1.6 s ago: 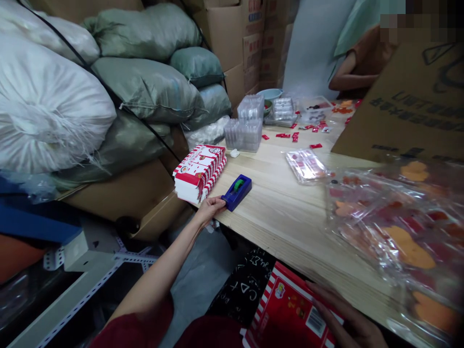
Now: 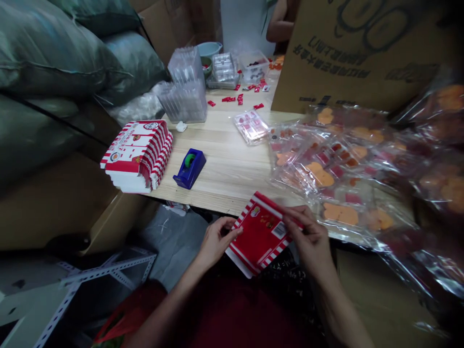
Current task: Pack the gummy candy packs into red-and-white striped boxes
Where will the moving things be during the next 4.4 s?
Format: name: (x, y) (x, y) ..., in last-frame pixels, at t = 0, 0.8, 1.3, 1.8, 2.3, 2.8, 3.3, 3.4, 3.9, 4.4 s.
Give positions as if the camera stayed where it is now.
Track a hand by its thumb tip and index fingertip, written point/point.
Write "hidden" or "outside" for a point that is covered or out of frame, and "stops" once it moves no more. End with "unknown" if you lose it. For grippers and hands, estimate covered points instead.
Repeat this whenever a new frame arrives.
red-and-white striped candy box: (257, 233) (241, 233) (256, 259) (253, 255) (251, 253) (259, 257) (266, 257) (266, 255) (255, 266) (255, 266)
left hand: (241, 229)/(239, 224) (223, 224)/(221, 203) (230, 226)/(240, 219) (231, 225)/(225, 221) (233, 220)/(231, 221) (244, 221)/(238, 218) (247, 214)/(245, 212) (243, 219)/(240, 212) (240, 225)/(235, 226) (243, 228)/(253, 223)
right hand: (283, 219)/(276, 209) (275, 258)/(271, 241) (278, 243)/(278, 227) (274, 241)/(273, 227) (270, 236)/(273, 221) (277, 242)/(276, 226) (282, 231)/(283, 228) (285, 228)/(285, 226) (277, 233)/(281, 242) (275, 232)/(267, 220)

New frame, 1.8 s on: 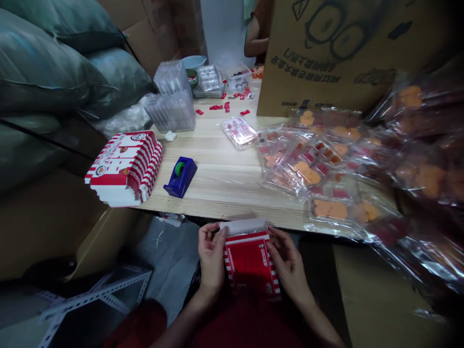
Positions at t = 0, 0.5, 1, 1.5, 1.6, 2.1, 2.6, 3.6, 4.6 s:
red-and-white striped candy box: (250, 260) (248, 258) (256, 261) (263, 261) (263, 259) (253, 271) stops
left hand: (225, 231)/(219, 227) (228, 226)/(227, 227) (239, 226)/(232, 223) (241, 219)/(239, 217) (238, 223)/(234, 217) (235, 230)/(230, 232) (238, 233)/(248, 227) (244, 233)/(250, 230) (185, 197)/(176, 187)
right hand: (269, 243)/(268, 230) (265, 239)/(267, 223) (273, 244)/(271, 228) (276, 232)/(277, 229) (279, 230)/(280, 227) (272, 235)/(277, 244) (270, 234)/(261, 223) (271, 239)/(258, 228) (256, 240)/(247, 236)

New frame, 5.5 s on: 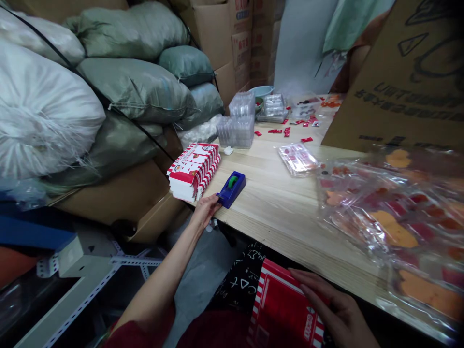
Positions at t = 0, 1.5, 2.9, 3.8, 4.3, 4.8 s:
red-and-white striped candy box: (288, 309) (289, 294) outside outside outside outside
left hand: (223, 196)/(221, 197) (282, 288)/(285, 278) outside/(356, 334) outside outside outside
right hand: (305, 289)/(291, 276) (310, 308)/(301, 286) unknown

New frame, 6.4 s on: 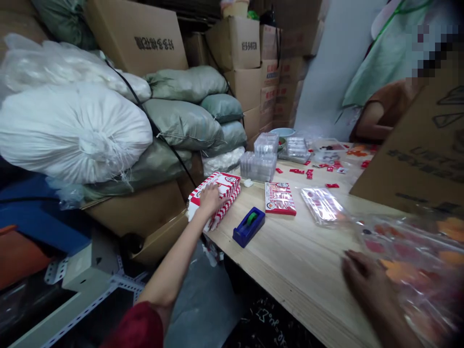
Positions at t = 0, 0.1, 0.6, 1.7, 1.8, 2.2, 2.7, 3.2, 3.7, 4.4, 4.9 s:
red-and-white striped candy box: (214, 191) (213, 192) hidden outside outside outside outside outside outside outside outside
left hand: (229, 198)/(221, 189) (226, 198)/(217, 195) (253, 241)/(261, 223) outside outside/(340, 325) outside/(335, 344) outside/(338, 329) outside outside outside/(325, 347) outside/(325, 327)
right hand: (343, 260)/(341, 255) (345, 262)/(341, 256) (344, 321)/(337, 278) outside outside outside outside outside outside outside outside

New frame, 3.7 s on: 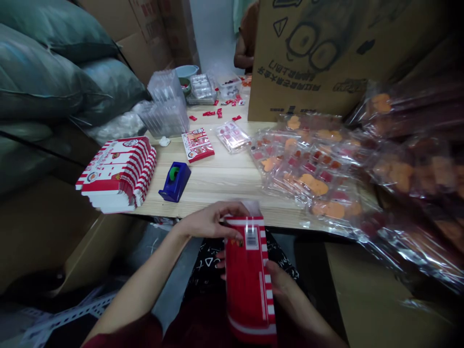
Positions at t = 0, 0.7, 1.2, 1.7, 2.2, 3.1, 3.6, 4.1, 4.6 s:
red-and-white striped candy box: (248, 274) (242, 257) (244, 245) (242, 257) (237, 262) (231, 265) (234, 262) (236, 265) (237, 265)
left hand: (244, 235)/(247, 220) (239, 244)/(238, 228) (240, 240)/(235, 217) (226, 239)/(219, 222) (220, 228)/(223, 225) (215, 227)/(224, 221) (224, 224)/(230, 220) (225, 227)/(231, 224) (226, 232)/(233, 226)
right hand: (264, 259)/(234, 248) (259, 247)/(255, 226) (262, 239)/(265, 212) (263, 239)/(267, 211) (259, 236)/(255, 225) (246, 227)/(239, 221) (245, 224)/(240, 218) (246, 226)/(240, 223) (252, 231)/(243, 227)

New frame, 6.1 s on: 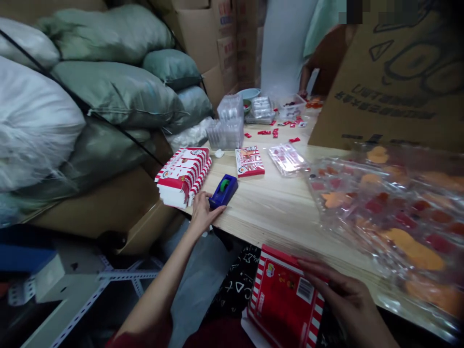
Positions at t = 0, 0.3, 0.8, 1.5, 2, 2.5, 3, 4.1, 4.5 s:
red-and-white striped candy box: (285, 300) (293, 292) (283, 295) (267, 270) (270, 281) (274, 266) (269, 255) (285, 217) (290, 220)
left hand: (223, 207)/(214, 198) (220, 197)/(216, 200) (210, 203)/(209, 210) (269, 260)/(248, 231) (268, 251)/(254, 229) (277, 242)/(270, 245) (287, 237)/(288, 241) (311, 174)/(307, 160) (311, 159)/(308, 162)
right hand: (310, 277)/(300, 264) (324, 287)/(311, 270) (318, 281)/(308, 263) (289, 287)/(276, 275) (291, 270)/(275, 251) (321, 257)/(316, 240) (293, 280)/(289, 230) (312, 240)/(315, 224) (347, 264)/(338, 253)

